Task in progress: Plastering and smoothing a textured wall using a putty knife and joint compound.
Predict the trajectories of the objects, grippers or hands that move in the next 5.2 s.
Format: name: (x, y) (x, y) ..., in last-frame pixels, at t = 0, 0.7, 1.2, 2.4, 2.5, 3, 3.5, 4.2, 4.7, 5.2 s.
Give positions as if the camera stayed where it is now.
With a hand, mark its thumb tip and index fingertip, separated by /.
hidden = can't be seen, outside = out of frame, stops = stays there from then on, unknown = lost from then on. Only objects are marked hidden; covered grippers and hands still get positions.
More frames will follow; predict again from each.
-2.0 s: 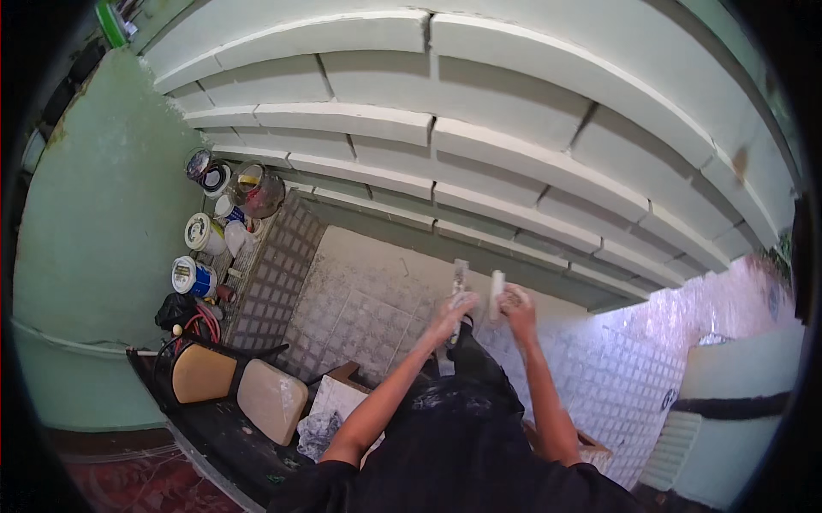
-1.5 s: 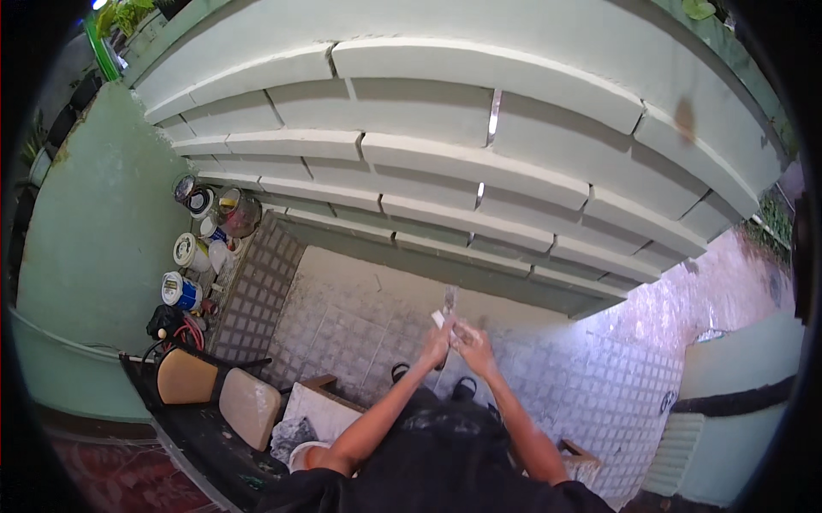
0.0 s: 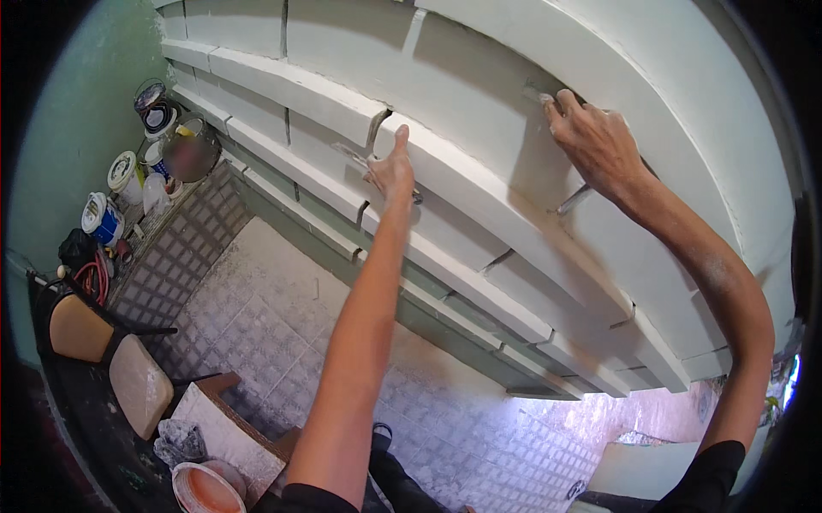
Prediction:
metal putty knife with dark handle: (366, 164) (385, 139) (400, 145) (464, 264) (481, 245) (521, 211) stops
folded white sandpaper: (542, 99) hidden hidden (462, 251) (446, 250) (507, 91) (509, 77) (486, 66) (457, 43) (485, 68)
left hand: (404, 131)/(374, 162) (430, 147)/(403, 132) (441, 160)/(417, 144) (452, 234)/(470, 240) (426, 248)/(417, 248) (494, 74)/(501, 86) (504, 72)/(482, 61) (511, 83)/(468, 59) (483, 60)/(449, 46) (506, 89)/(480, 75)
right hand: (566, 123)/(563, 109) (534, 102)/(523, 84) (539, 105)/(529, 97) (478, 281)/(479, 239) (502, 267)/(496, 225) (543, 235)/(536, 203) stops

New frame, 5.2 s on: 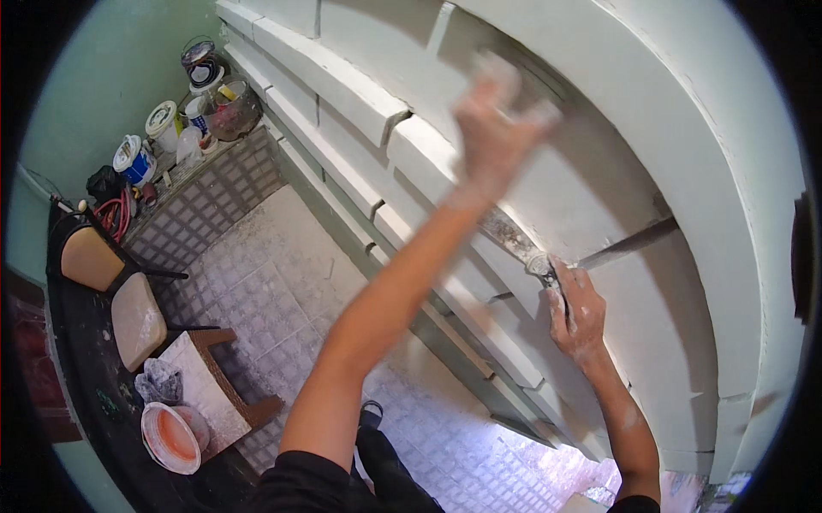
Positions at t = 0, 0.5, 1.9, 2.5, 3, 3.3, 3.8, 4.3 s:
metal putty knife with dark handle: (529, 255) (535, 263) (542, 272) (523, 252) (523, 253) (511, 241) (519, 256) (515, 249)
folded white sandpaper: (524, 80) (582, 137) (570, 127) (597, 160) (611, 173) (596, 167) (548, 143) (542, 147)
left hand: (545, 109)/(516, 87) (613, 200)/(585, 144) (613, 183)/(590, 124) (624, 212)/(611, 154) (611, 208)/(588, 151) (613, 210)/(590, 152) (555, 174)/(547, 136) (520, 156)/(536, 132)
right hand: (553, 293)/(555, 255) (555, 294)/(556, 257) (552, 296)/(555, 262) (552, 297)/(553, 266) (551, 299)/(552, 275) (547, 293)/(546, 270) (529, 288)/(534, 253) (528, 286)/(533, 252)

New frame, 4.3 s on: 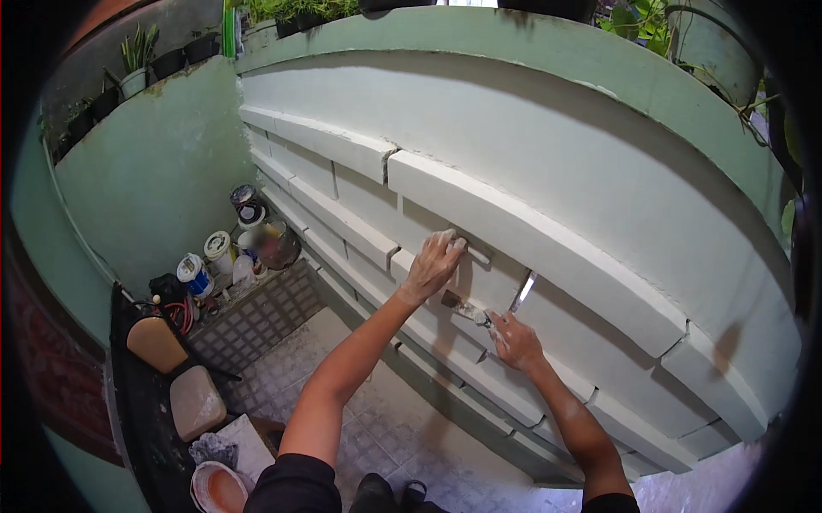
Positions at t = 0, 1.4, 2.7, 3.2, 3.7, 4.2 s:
folded white sandpaper: (469, 248) (454, 230) (483, 240) (502, 262) (455, 231) (455, 236)
left hand: (458, 257)/(461, 240) (429, 214)/(445, 214) (457, 232)/(454, 228) (476, 244)/(489, 245) (446, 225)/(452, 225) (434, 226)/(441, 224)

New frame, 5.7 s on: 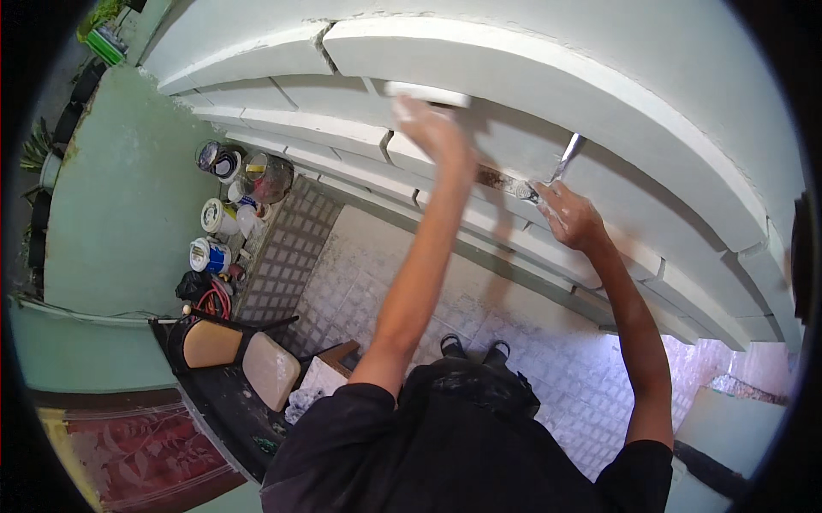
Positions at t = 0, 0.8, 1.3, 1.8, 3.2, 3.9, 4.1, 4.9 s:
metal putty knife with dark handle: (516, 187) (521, 188) (481, 237) (482, 289) (622, 89) (615, 94) (614, 94) (603, 89)
folded white sandpaper: (429, 95) (409, 187) (483, 285) (494, 326) (708, 253) (639, 192) (700, 245) (676, 222)
left hand: (421, 95)/(444, 91) (384, 176)/(402, 166) (469, 274)/(480, 266) (481, 309)/(488, 308) (574, 101)/(591, 89) (582, 111)/(591, 94) (579, 110)/(588, 93) (572, 109)/(584, 91)
right hand: (546, 212)/(537, 186) (548, 211)/(540, 184) (501, 264)/(502, 246) (512, 342)/(504, 325) (710, 247)/(714, 245) (646, 197)/(653, 197) (689, 233)/(690, 228) (671, 217)/(673, 218)

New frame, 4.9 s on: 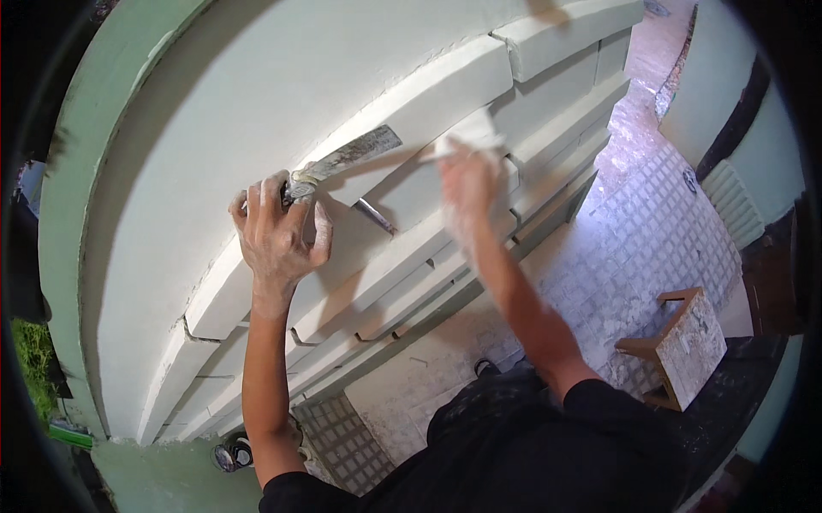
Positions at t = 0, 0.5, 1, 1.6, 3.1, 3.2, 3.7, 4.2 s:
folded white sandpaper: (465, 137) (467, 138) (477, 130) (513, 103) (487, 117) (445, 156) (494, 116) (482, 122)
right hand: (456, 143)/(462, 138) (470, 133)/(464, 129) (475, 123)/(468, 113) (502, 98)/(495, 91) (482, 139)/(476, 128) (470, 133)/(461, 125) (496, 102)/(486, 93) (483, 118)/(478, 109)

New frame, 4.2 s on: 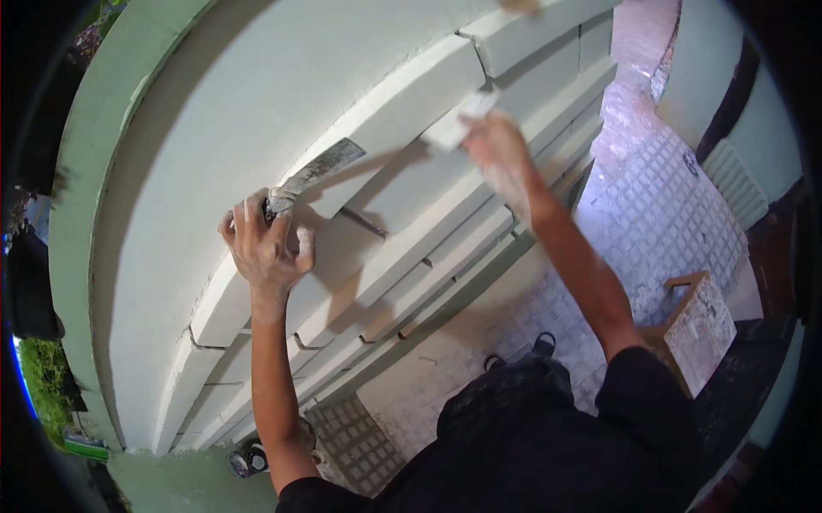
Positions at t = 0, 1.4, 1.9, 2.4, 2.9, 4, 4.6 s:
metal putty knife with dark handle: (290, 191) (387, 229) (504, 301) (465, 124) (466, 15) (479, 22) (484, 23)
folded white sandpaper: (461, 121) (586, 331) (612, 443) (619, 259) (578, 60) (534, 69) (509, 98)
left hand: (301, 231)/(288, 207) (394, 262)/(389, 248) (494, 328)/(505, 318) (460, 168)/(473, 149) (467, 54)/(464, 38) (484, 52)/(470, 46) (489, 53)/(475, 45)
right hand: (461, 117)/(456, 108) (575, 328)/(580, 322) (618, 426)/(621, 429) (629, 257)/(622, 253) (589, 51)/(574, 47) (537, 58)/(525, 53) (511, 80)/(503, 78)

